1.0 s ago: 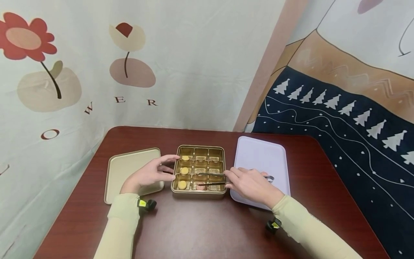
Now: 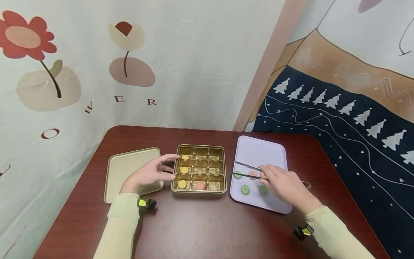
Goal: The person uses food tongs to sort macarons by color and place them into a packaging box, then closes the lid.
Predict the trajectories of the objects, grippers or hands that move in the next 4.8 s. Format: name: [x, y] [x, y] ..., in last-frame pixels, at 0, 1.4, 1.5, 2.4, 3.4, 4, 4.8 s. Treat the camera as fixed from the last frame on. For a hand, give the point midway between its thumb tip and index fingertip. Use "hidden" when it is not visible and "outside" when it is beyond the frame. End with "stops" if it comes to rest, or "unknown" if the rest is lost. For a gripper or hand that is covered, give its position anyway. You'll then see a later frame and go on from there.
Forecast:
metal food tongs: [257, 173] [270, 180] [270, 180] [269, 180] [268, 162] [247, 161] [222, 167]
pink macaron: [252, 174] [252, 174] [252, 174] [250, 175] [248, 154] [226, 156] [200, 169]
right hand: [254, 176] [269, 184] [268, 184] [266, 184] [265, 166] [244, 165] [218, 168]

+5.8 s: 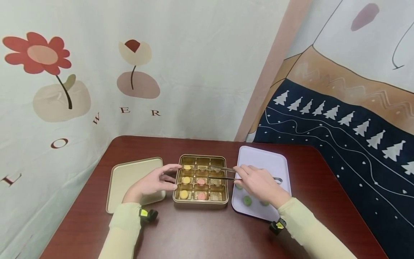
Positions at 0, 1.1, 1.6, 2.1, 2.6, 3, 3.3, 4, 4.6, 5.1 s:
metal food tongs: [232, 175] [277, 183] [285, 190] [286, 192] [285, 193] [285, 194] [285, 194] [283, 187] [269, 173] [241, 165]
pink macaron: [266, 185] [266, 185] [266, 185] [266, 185] [266, 185] [266, 185] [266, 185] [265, 179] [251, 164] [222, 159]
right hand: [229, 175] [274, 187] [281, 194] [284, 197] [282, 197] [282, 198] [282, 198] [280, 192] [265, 177] [238, 168]

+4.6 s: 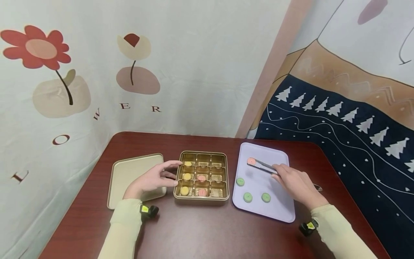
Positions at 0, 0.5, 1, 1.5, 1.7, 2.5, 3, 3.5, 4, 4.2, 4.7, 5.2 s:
metal food tongs: [270, 170] [242, 162] [223, 161] [222, 160] [222, 161] [246, 171] [262, 181] [262, 185] [260, 185] [259, 185] [260, 186] [262, 183]
pink macaron: [252, 161] [223, 156] [204, 158] [203, 163] stops
right hand: [266, 174] [239, 165] [220, 163] [219, 162] [220, 162] [242, 174] [259, 184] [259, 188] [257, 188] [256, 188] [256, 189] [259, 186]

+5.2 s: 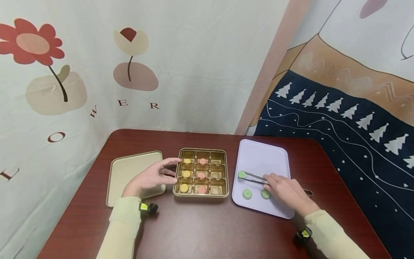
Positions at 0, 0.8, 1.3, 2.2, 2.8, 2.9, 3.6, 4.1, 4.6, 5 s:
metal food tongs: [261, 181] [259, 169] [243, 185] [245, 184] [256, 188] [259, 190] [267, 198] [267, 199] [267, 198] [269, 189]
green macaron: [242, 175] [238, 163] [221, 183] [218, 190] stops
green macaron: [247, 194] [247, 194] [247, 194] [247, 194] [247, 194] [247, 194] [247, 194] [247, 194] [247, 193] [247, 183]
right hand: [258, 183] [254, 172] [240, 187] [243, 186] [253, 191] [255, 193] [264, 202] [265, 202] [265, 201] [265, 193]

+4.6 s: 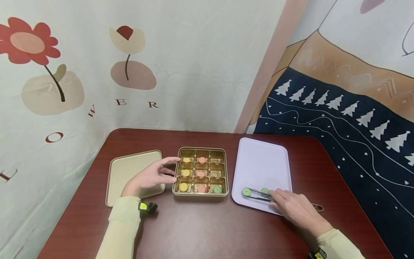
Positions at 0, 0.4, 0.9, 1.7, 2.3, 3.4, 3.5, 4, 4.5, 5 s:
metal food tongs: [267, 196] [268, 188] [264, 174] [241, 171] [240, 171] [256, 176] [260, 177] [277, 185] [285, 192] [286, 201]
green macaron: [246, 192] [247, 182] [242, 168] [220, 167] [216, 174] stops
right hand: [265, 200] [265, 192] [261, 177] [238, 173] [237, 173] [252, 178] [256, 180] [274, 188] [282, 196] [283, 204]

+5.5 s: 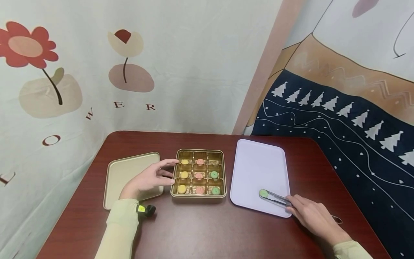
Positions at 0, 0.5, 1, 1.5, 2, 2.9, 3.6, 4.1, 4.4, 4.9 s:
metal food tongs: [283, 201] [283, 197] [278, 178] [259, 169] [236, 161] [235, 161] [239, 161] [264, 161] [284, 163] [313, 173]
green macaron: [263, 194] [263, 190] [258, 171] [239, 163] [217, 156] [214, 163] stops
right hand: [281, 206] [281, 202] [276, 184] [256, 174] [233, 164] [231, 162] [235, 163] [261, 164] [280, 167] [309, 180]

